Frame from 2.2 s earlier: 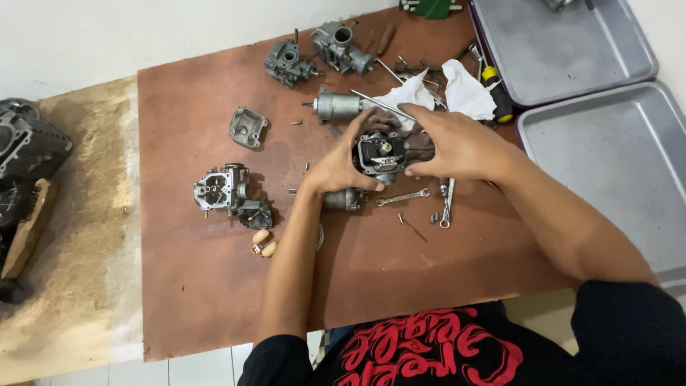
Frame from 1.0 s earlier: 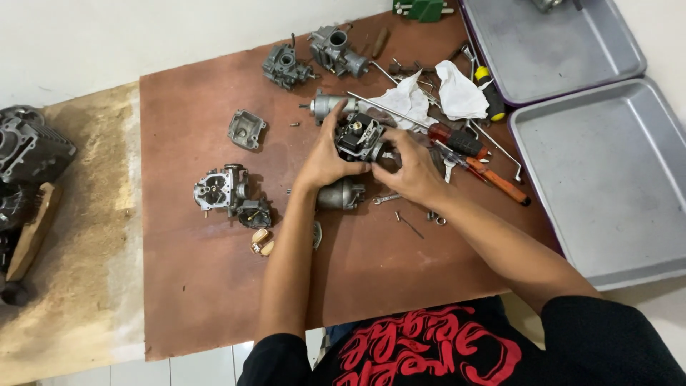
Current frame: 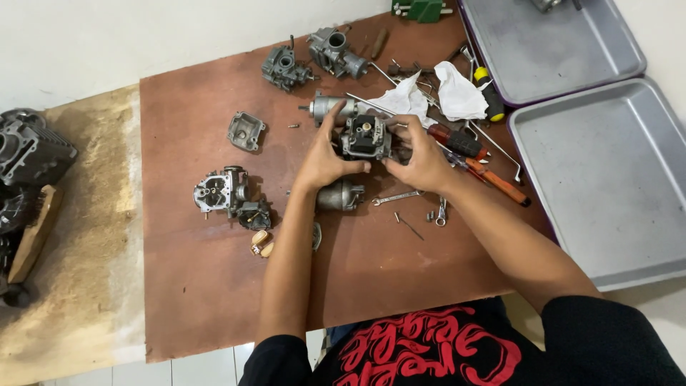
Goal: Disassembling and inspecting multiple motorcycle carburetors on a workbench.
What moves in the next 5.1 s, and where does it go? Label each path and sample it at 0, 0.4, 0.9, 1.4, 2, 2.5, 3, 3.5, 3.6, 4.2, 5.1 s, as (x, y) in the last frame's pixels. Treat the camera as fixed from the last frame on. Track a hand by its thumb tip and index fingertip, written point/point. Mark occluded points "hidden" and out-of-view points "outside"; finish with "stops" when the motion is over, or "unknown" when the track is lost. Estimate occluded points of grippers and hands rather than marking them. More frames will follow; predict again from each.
grey metal carburetor body: (367, 138) (371, 141) (371, 142) (370, 141) (363, 141) (363, 149) (363, 157) (364, 156) (363, 157) (363, 146) (369, 147)
grey metal float bowl cover: (245, 132) (245, 132) (245, 132) (245, 132) (245, 132) (245, 132) (264, 137) (265, 132) (265, 130) (301, 75) (384, 129)
left hand: (370, 167)/(344, 99) (371, 171)/(360, 117) (374, 171)/(362, 119) (375, 168)/(361, 119) (365, 167)/(355, 120) (365, 168)/(358, 152) (370, 178)/(355, 135) (364, 182)/(350, 142) (365, 182)/(352, 144) (362, 175)/(353, 125) (373, 172)/(363, 121)
right hand: (383, 162)/(389, 121) (395, 161)/(390, 118) (396, 162)/(389, 119) (394, 162)/(386, 117) (368, 119)/(355, 82) (274, 137)/(216, 121) (273, 131)/(256, 126) (265, 136)/(256, 120) (266, 133)/(256, 115) (316, 88)/(303, 52) (398, 153)/(405, 117)

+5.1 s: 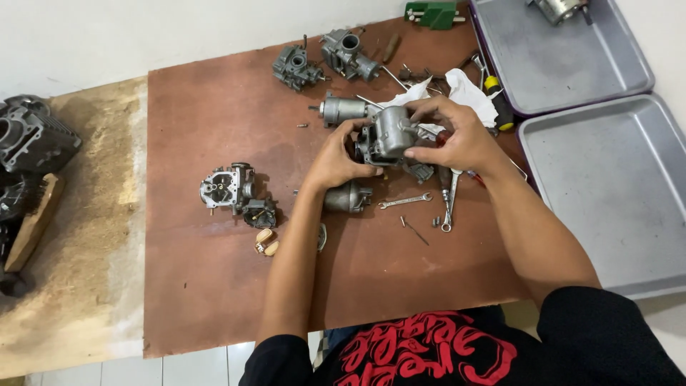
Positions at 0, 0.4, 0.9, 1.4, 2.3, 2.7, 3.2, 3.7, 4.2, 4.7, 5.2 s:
grey metal float bowl cover: (393, 131) (390, 137) (390, 138) (389, 138) (389, 139) (389, 139) (399, 123) (412, 110) (392, 126) (386, 138) (386, 139)
right hand: (406, 155)/(415, 121) (403, 158)/(411, 126) (403, 158)/(409, 127) (402, 160)/(408, 126) (399, 159)/(395, 124) (399, 158)/(395, 125) (412, 139)/(411, 104) (436, 102)/(425, 86) (404, 146)/(405, 109) (393, 157)/(394, 123) (398, 161)/(395, 127)

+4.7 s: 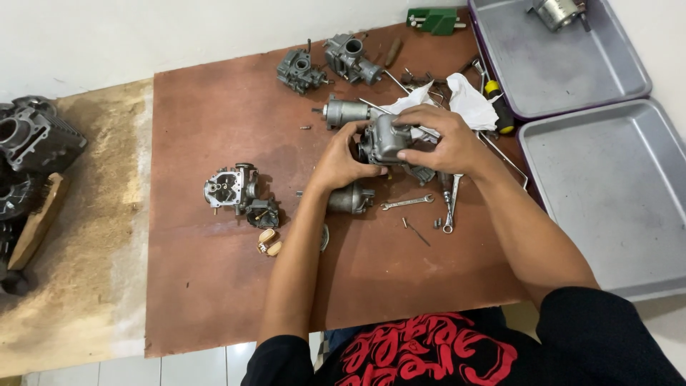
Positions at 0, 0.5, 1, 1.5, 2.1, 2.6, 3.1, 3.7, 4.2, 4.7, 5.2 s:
grey metal carburetor body: (372, 147) (372, 148) (372, 148) (373, 150) (379, 157) (375, 157) (372, 160) (365, 162) (371, 153) (364, 123) (360, 126)
grey metal float bowl cover: (389, 138) (389, 140) (388, 141) (385, 137) (375, 144) (367, 145) (368, 146) (365, 150) (366, 159) (359, 156) (356, 162)
left hand: (383, 173)/(374, 124) (383, 178)/(375, 120) (382, 178)/(377, 123) (386, 170)/(374, 116) (364, 134)/(372, 116) (352, 123)/(371, 118) (356, 125)/(368, 118) (355, 131)/(366, 113) (354, 127)/(367, 107) (315, 129)/(352, 97) (305, 136)/(342, 106)
right hand: (396, 157)/(396, 124) (400, 161)/(398, 128) (403, 161)/(399, 130) (396, 148)/(388, 129) (404, 142)/(378, 133) (393, 141)/(373, 134) (402, 141)/(373, 136) (388, 135)/(385, 145) (369, 160)/(388, 149) (366, 168)/(382, 136) (364, 169)/(378, 142)

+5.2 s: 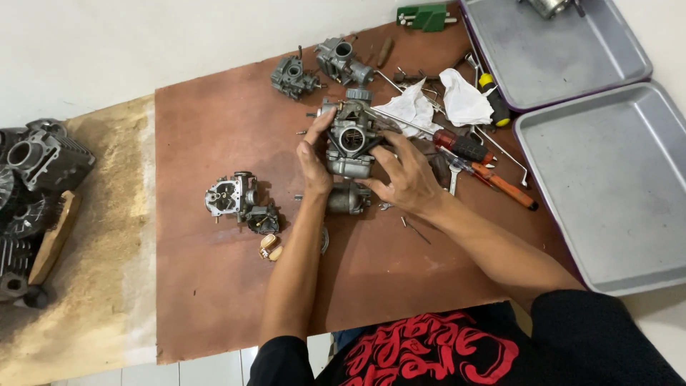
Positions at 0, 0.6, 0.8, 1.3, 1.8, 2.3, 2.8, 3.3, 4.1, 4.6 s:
grey metal float bowl cover: (349, 167) (352, 158) (355, 158) (353, 161) (359, 162) (355, 161) (355, 160) (355, 161) (353, 158) (352, 154)
left hand: (297, 145)/(333, 113) (322, 160)/(335, 109) (312, 149)/(336, 122) (305, 137)/(336, 128) (342, 134)/(332, 129) (326, 142)/(336, 115) (302, 140)/(328, 133) (317, 132)/(334, 145) (308, 135)/(328, 144) (306, 135)/(330, 141)

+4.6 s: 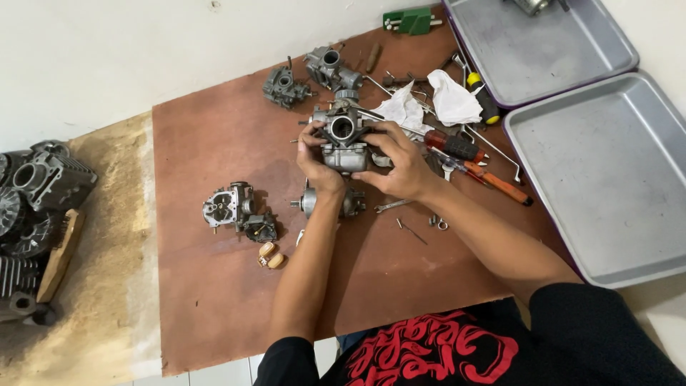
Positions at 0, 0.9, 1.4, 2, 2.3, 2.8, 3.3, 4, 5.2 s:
grey metal carburetor body: (344, 127) (361, 117) (368, 156) (375, 156) (379, 156) stops
grey metal float bowl cover: (346, 159) (360, 135) (367, 131) (373, 130) (378, 132) stops
left hand: (300, 143)/(324, 147) (311, 137)/(339, 118) (320, 124)/(348, 119) (362, 129)/(360, 132) (367, 130)/(362, 134) (369, 129)/(361, 135) (366, 130)/(358, 137) (364, 129)/(356, 137) (371, 136)/(361, 139)
right hand: (352, 171)/(361, 139) (367, 147)/(377, 124) (384, 114)/(388, 137) (385, 111)/(392, 137) (389, 115)/(396, 140) (389, 116)/(396, 140) (394, 114)/(398, 105) (392, 142)/(391, 138) (389, 142)/(377, 110)

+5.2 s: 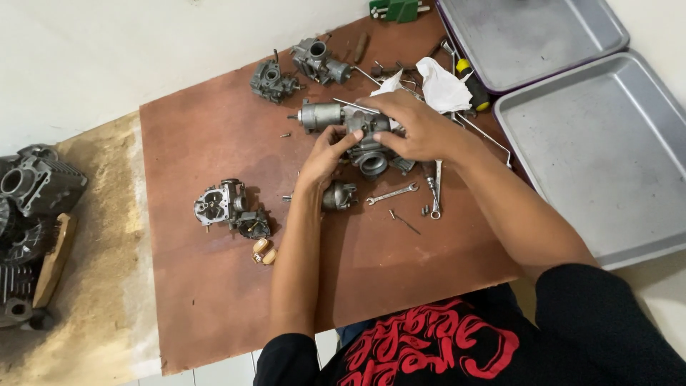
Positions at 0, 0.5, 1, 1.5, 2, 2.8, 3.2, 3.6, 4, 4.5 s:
left hand: (361, 131)/(351, 134) (336, 115)/(347, 120) (361, 160)/(353, 122) (359, 167)/(355, 122) (358, 166)/(354, 130) (359, 166)/(357, 137) (359, 166)/(358, 137) (358, 160)/(359, 139) (360, 157)/(356, 152) (360, 159)/(357, 154)
right hand: (378, 137)/(364, 105) (373, 144)/(360, 122) (371, 141)/(357, 119) (373, 139)/(355, 117) (374, 146)/(357, 124) (371, 149)/(356, 127) (373, 147)/(356, 125) (372, 136)/(367, 120) (374, 128)/(381, 125) (371, 131)/(374, 120)

